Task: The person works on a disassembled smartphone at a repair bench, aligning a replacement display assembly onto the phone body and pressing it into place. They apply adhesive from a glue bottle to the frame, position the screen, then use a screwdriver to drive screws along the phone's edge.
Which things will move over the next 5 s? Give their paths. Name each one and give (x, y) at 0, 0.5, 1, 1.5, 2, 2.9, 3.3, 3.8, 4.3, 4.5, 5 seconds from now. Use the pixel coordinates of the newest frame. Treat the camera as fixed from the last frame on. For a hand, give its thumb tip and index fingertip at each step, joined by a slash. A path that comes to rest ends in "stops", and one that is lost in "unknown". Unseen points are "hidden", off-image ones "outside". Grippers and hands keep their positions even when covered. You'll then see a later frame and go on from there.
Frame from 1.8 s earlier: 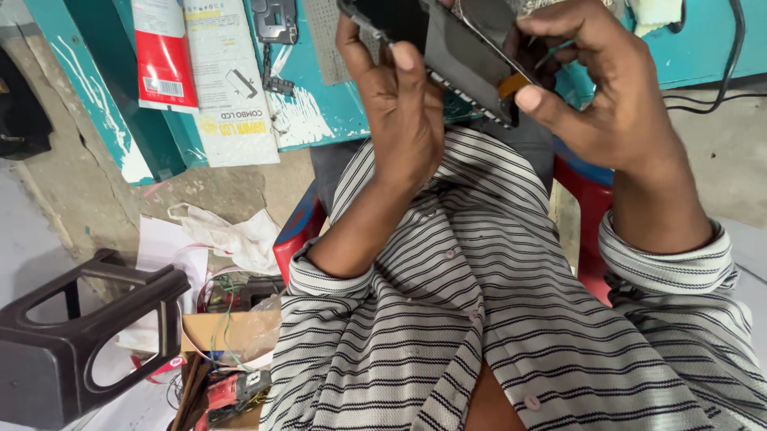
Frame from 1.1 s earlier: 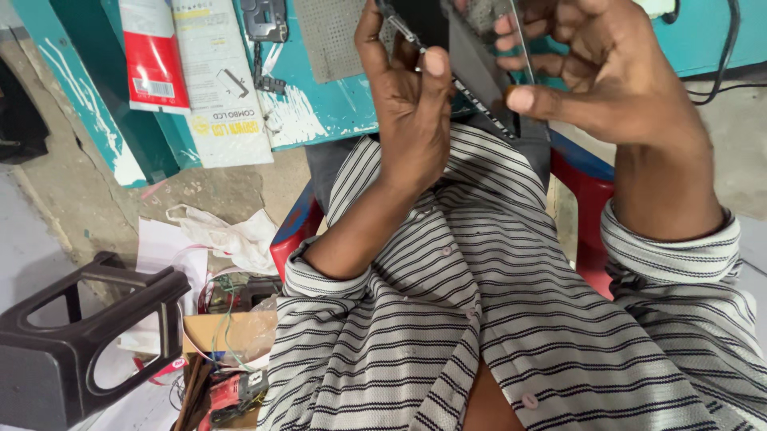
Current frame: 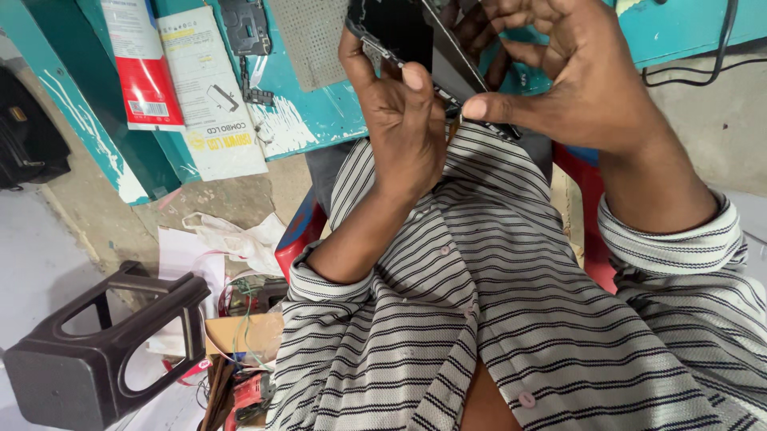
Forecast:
smartphone body frame: (419, 62) (420, 66) (411, 74) (410, 80) (392, 76) (398, 7) (393, 7) (418, 1) outside stops
black display assembly: (461, 57) (449, 54) (436, 63) (428, 69) (409, 65) hidden hidden hidden hidden hidden hidden
left hand: (414, 71)/(362, 24) (410, 72)/(362, 20) (409, 79)/(367, 25) (348, 40)/(405, 14) (330, 43)/(408, 12) (255, 95)/(312, 31) (287, 92)/(303, 44) (437, 24)/outside (442, 24)/outside stops
right hand: (476, 109)/(491, 14) (458, 120)/(475, 17) (444, 133)/(440, 51) (447, 199)/(437, 65) (455, 148)/(444, 117) outside outside outside outside outside outside

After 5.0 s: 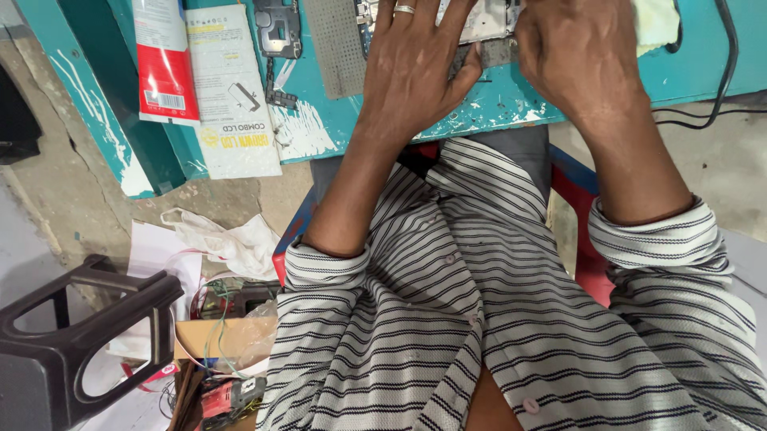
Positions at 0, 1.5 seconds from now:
smartphone body frame: (467, 17) (452, 21)
left hand: (475, 46)/outside (457, 39)/outside
right hand: (541, 18)/(536, 16) (547, 6)/(557, 17)

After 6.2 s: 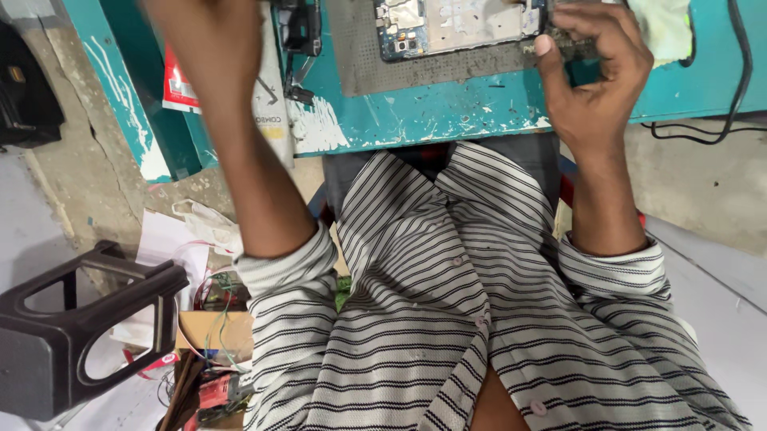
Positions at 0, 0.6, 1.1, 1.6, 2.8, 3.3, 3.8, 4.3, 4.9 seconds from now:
red and white glue tube: (179, 72) (187, 28) (193, 83) (413, 126) (482, 105) (500, 130) (575, 88) (509, 74) (515, 62)
small white glue cap: hidden hidden (89, 10) (328, 78) (378, 74) (359, 80) (341, 85) stops
right hand: (546, 40)/(558, 24) (550, 32)/(567, 18) (567, 105)/(580, 66) (466, 166)/(446, 143) (538, 127)/(519, 113) (566, 147)/(565, 121) (642, 122)/(645, 93) (565, 105)/(573, 86) (575, 96)/(587, 71)

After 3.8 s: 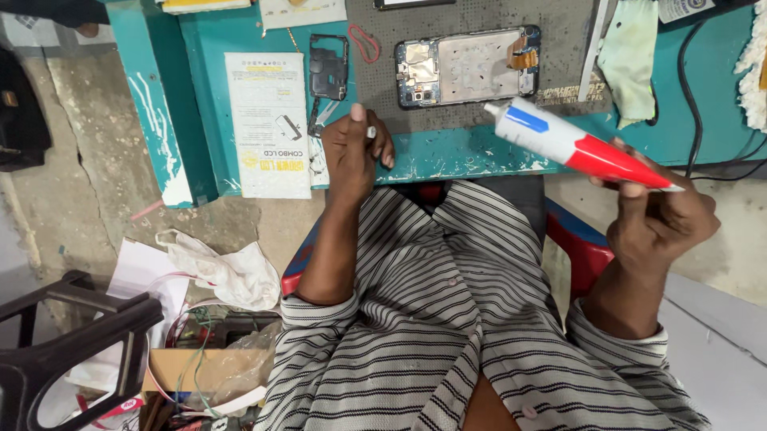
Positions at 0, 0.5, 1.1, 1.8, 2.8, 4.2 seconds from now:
red and white glue tube: (573, 146) (517, 131) (524, 123) (512, 92) (529, 141) (538, 136)
right hand: (626, 174)/(625, 152) (561, 157)/(568, 143) (571, 151)/(580, 132) (548, 125)/(558, 104) (569, 178)/(581, 163) (572, 182)/(580, 162)

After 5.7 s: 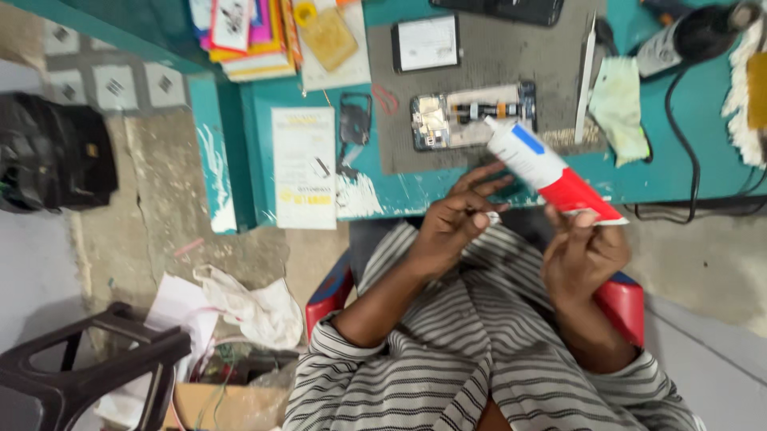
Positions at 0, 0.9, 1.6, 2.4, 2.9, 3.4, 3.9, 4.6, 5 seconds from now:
red and white glue tube: (549, 175) (464, 175) (470, 223) (480, 231) (478, 226) (462, 218) (446, 224) (440, 222) (444, 214)
small white glue cap: (493, 218) (494, 196) (559, 174) (525, 174) (520, 168) (486, 178) (473, 187) (472, 184) (479, 180)
left hand: (484, 217)/(492, 217) (498, 203)/(489, 195) (506, 275)/(494, 254) (516, 292)/(506, 260) (514, 287)/(506, 254) (499, 280)/(489, 248) (481, 284)/(477, 252) (474, 279)/(475, 250) (474, 267)/(469, 244)
right hand: (589, 211)/(582, 195) (502, 210)/(506, 191) (560, 178)/(563, 161) (528, 178)/(539, 164) (526, 171)/(536, 155) (500, 185)/(499, 167) (482, 187)/(481, 177) (475, 188)/(477, 177) (474, 184)/(466, 171)

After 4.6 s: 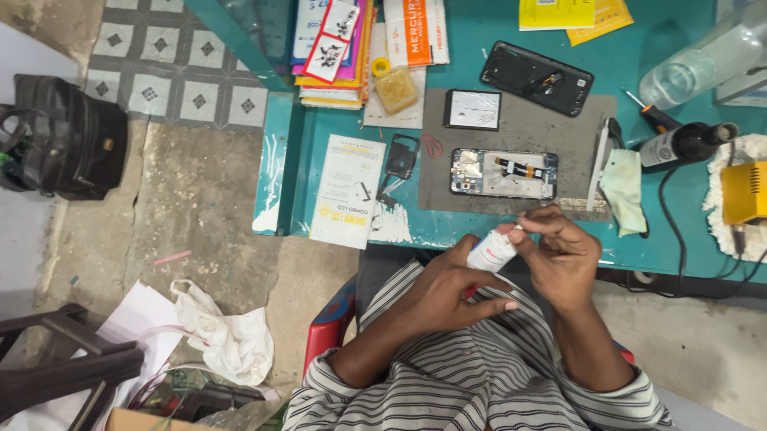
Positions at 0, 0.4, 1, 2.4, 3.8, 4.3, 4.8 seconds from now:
red and white glue tube: (485, 257) (490, 251) (487, 252) (402, 185) (356, 163) stops
small white glue cap: (519, 229) (527, 226) (530, 231) (415, 147) (371, 115) stops
phone battery with white label: (473, 110) (473, 110) (473, 110) (473, 110) hidden (519, 140) (536, 175)
left hand: (509, 314)/(510, 290) (511, 303)/(505, 283) (509, 292)/(496, 280) (400, 219)/(418, 185) unknown
right hand: (515, 235)/(520, 225) (517, 230)/(511, 218) (516, 236)/(515, 225) (584, 218)/(591, 218) (559, 172)/(588, 154) (565, 173)/(595, 158) (567, 173)/(598, 157)

